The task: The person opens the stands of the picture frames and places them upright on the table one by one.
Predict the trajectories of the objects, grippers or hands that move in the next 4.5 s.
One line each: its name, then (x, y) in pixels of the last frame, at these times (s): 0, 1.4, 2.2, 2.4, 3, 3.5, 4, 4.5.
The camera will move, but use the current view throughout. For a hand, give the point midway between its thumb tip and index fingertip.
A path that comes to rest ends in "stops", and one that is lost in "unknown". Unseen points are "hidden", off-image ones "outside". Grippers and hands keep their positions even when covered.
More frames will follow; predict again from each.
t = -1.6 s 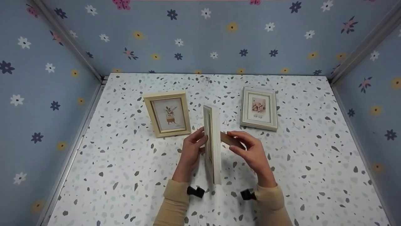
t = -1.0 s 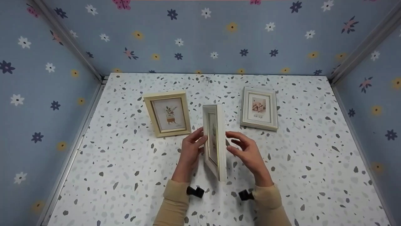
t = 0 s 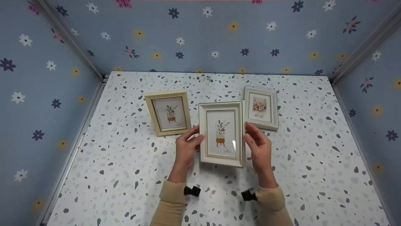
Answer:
silver picture frame with potted plant print: (221, 134) (226, 111) (222, 108) stops
left hand: (198, 127) (202, 104) (201, 106) (201, 107) (200, 109) (199, 114) (198, 120) (214, 124)
right hand: (241, 126) (241, 106) (235, 105) (235, 106) (235, 108) (238, 113) (247, 119) (264, 121)

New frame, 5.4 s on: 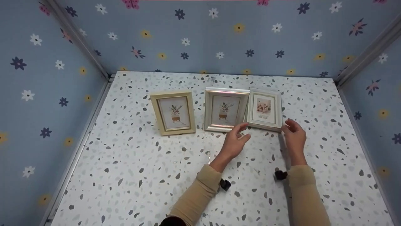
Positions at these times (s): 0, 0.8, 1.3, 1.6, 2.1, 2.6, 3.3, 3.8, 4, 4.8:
silver picture frame with pink bouquet print: (264, 109) (264, 109) (265, 108) (266, 108) (272, 105) (278, 102) (280, 110) (274, 114) (273, 115) (276, 121)
left hand: (244, 126) (251, 125) (252, 123) (253, 123) (253, 123) (251, 125) (251, 122) (249, 119) (248, 120) (249, 126)
right hand: (281, 119) (275, 116) (276, 116) (277, 117) (281, 116) (285, 117) (287, 125) (282, 129) (281, 129) (286, 122)

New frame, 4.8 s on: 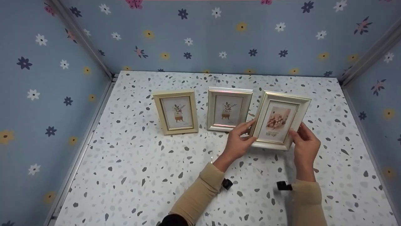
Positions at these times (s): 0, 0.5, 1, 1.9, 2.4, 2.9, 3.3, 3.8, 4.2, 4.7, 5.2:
silver picture frame with pink bouquet print: (279, 121) (283, 123) (289, 124) (293, 133) (292, 135) (292, 133) (287, 130) (282, 126) (283, 124) (284, 122) (283, 121)
left hand: (252, 126) (246, 125) (250, 132) (246, 128) (243, 125) (239, 122) (243, 124) (250, 127) (254, 130) (257, 127) (258, 125)
right hand: (290, 122) (293, 124) (292, 126) (283, 128) (281, 129) (288, 130) (291, 131) stops

